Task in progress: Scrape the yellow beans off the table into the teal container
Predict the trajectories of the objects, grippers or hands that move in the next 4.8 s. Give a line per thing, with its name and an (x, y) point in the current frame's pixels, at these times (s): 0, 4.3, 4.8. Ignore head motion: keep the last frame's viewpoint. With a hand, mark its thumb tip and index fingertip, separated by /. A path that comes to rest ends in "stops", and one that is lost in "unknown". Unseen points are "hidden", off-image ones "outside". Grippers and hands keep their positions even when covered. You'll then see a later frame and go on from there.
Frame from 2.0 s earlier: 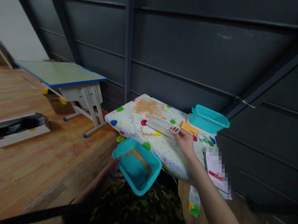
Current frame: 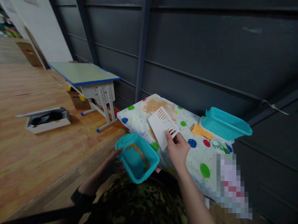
teal plastic container with beans: (137, 157) hidden (135, 152)
white slotted plastic scraper: (162, 127) (153, 139) (161, 135)
right hand: (167, 131)/(167, 140) (159, 148)/(156, 145) (165, 143)/(163, 140)

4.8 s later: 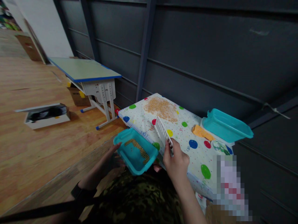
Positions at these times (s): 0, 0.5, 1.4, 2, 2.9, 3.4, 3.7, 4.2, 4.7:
white slotted plastic scraper: (163, 135) (150, 134) (144, 135) (172, 129) (193, 157) (210, 178) (215, 180) (227, 191) (236, 197)
right hand: (167, 144)/(165, 141) (156, 145)/(154, 141) (152, 143)/(149, 139) (178, 109)/(177, 122) (173, 135)/(180, 138) (176, 150)/(188, 150) (180, 152)/(192, 152) (191, 161)/(197, 157) (197, 166)/(201, 158)

